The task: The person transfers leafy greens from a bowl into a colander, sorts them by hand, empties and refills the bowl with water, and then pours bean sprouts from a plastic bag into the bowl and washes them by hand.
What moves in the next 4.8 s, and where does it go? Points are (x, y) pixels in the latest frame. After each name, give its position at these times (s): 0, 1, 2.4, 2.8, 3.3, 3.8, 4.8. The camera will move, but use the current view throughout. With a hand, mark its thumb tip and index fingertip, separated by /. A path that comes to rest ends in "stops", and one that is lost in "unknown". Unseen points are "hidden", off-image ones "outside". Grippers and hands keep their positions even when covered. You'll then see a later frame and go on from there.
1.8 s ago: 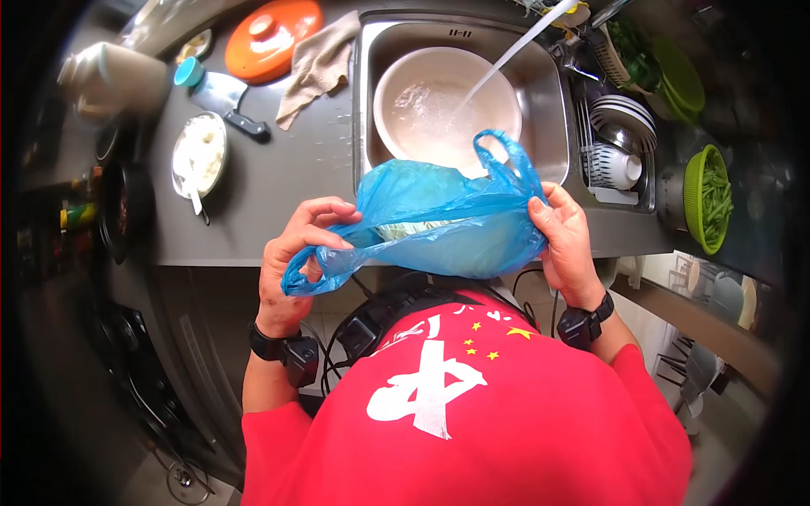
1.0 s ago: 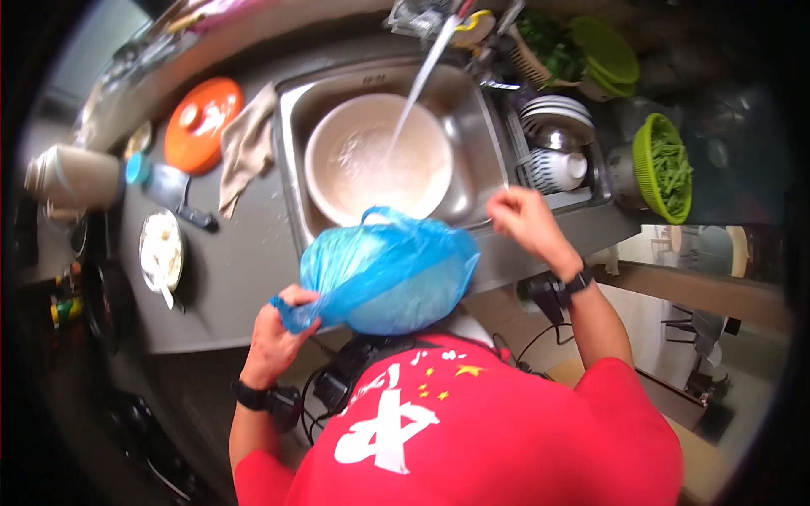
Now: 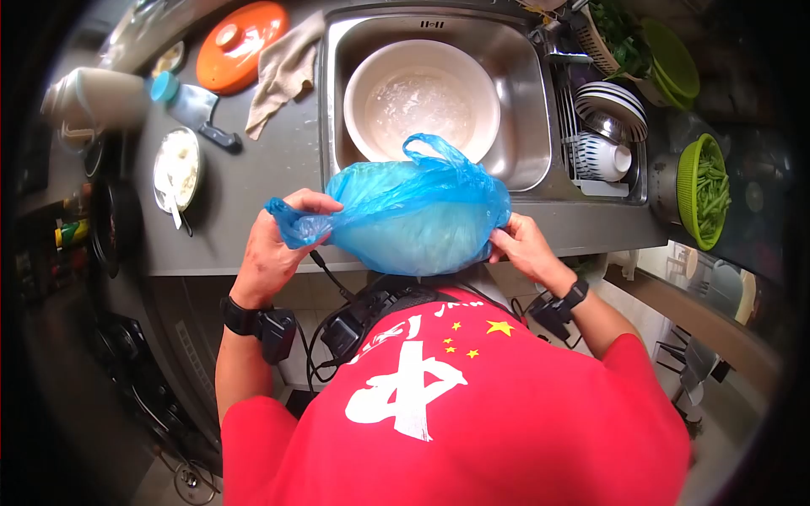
blue plastic bag: (411, 213) (474, 84) (463, 68) (455, 70) (455, 49) (458, 40) (439, 49)
bean sprouts: (411, 225) (475, 110) (434, 95) (437, 94) (437, 86) (421, 120) (416, 126)
left hand: (333, 234)/(338, 212) (396, 145)/(393, 110) (492, 10)/outside (385, 10)/(385, 2) (322, 14)/(323, 3) (297, 31)/(306, 18) (296, 50)/(286, 17)
right hand: (486, 232)/(481, 232) (553, 51)/(539, 56) (494, 106)/(490, 96) (528, 84)/(523, 80) (566, 42)/(559, 37) (593, 15)/(584, 3) (567, 5)/outside

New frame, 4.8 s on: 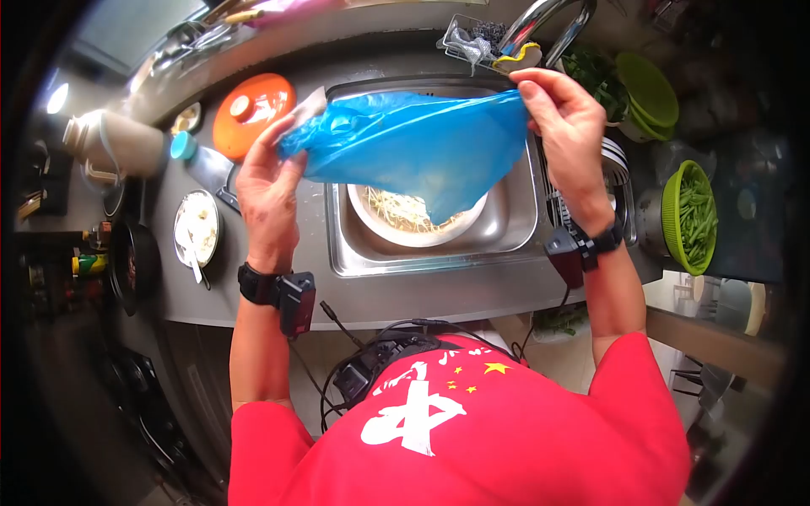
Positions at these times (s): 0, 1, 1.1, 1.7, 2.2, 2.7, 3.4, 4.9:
blue plastic bag: (415, 145) (389, 275) (382, 278) (363, 231) (373, 273) (368, 285) (369, 284) (428, 278)
bean sprouts: (408, 202) (417, 179) stops
left hand: (302, 147)/(292, 114) (325, 292)/(330, 277) (310, 296)/(316, 285) (265, 281)/(266, 279) (272, 306)/(280, 285) (302, 262)/(300, 251) (296, 257)/(297, 252) (368, 269)/(372, 235)
right hand: (522, 84)/(512, 76) (412, 345)/(403, 341) (428, 285)/(421, 276) (479, 248)/(478, 235) (469, 290)/(465, 287) (446, 321)/(448, 316) (413, 268)/(397, 256) (485, 326)/(474, 318)

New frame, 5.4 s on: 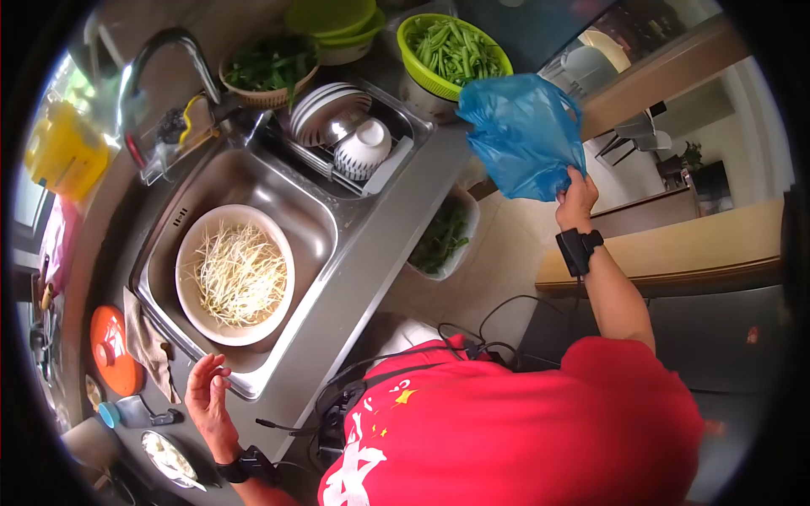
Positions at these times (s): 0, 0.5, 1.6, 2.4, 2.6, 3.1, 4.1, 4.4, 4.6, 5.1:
left hand: (218, 374)/(210, 355) (212, 387)/(203, 372) (233, 405)/(221, 396) (251, 427)/(210, 406) stops
right hand: (570, 166)/(568, 167) (543, 127)/(538, 127) (430, 135)/(425, 132) (241, 281)/(214, 261) (240, 293)/(207, 267) (257, 286)/(230, 271) (246, 270)/(225, 237) (268, 279)/(235, 266) (265, 294)/(236, 281) (238, 270)/(233, 267)

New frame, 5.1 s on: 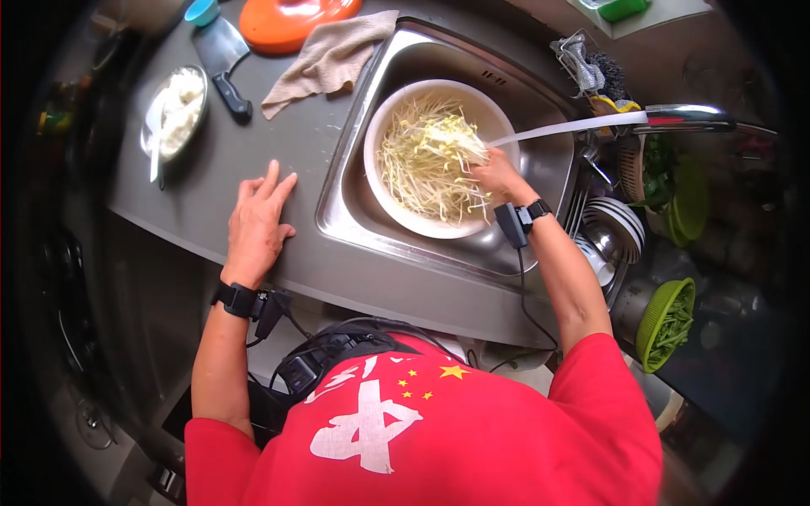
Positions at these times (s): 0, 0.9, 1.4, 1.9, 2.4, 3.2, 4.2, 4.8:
bean sprouts: (433, 157) (428, 154) (429, 157) (426, 162) (421, 162) (412, 165) (428, 158) (427, 161)
right hand: (461, 169)/(459, 158) (436, 192)/(438, 155) (457, 179)/(454, 163) (400, 148)/(388, 134) (447, 161)/(444, 152) (402, 93)/(400, 101) (449, 173)/(445, 145) (454, 186)/(466, 137)

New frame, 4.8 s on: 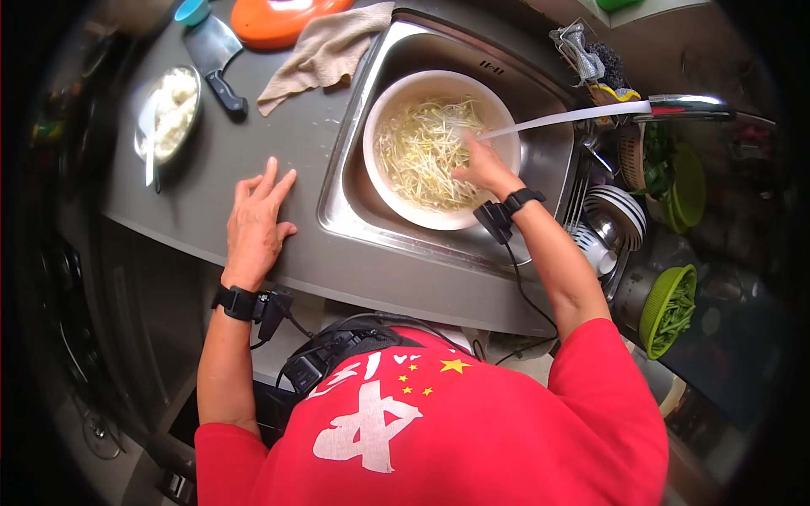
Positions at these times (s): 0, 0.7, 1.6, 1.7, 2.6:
bean sprouts: (428, 153) (431, 153) (430, 148) (433, 142) (442, 144)
right hand: (455, 177)/(466, 127) (460, 172)/(460, 142) (430, 177)/(452, 129) (417, 200)/(433, 144) (469, 169)/(480, 133)

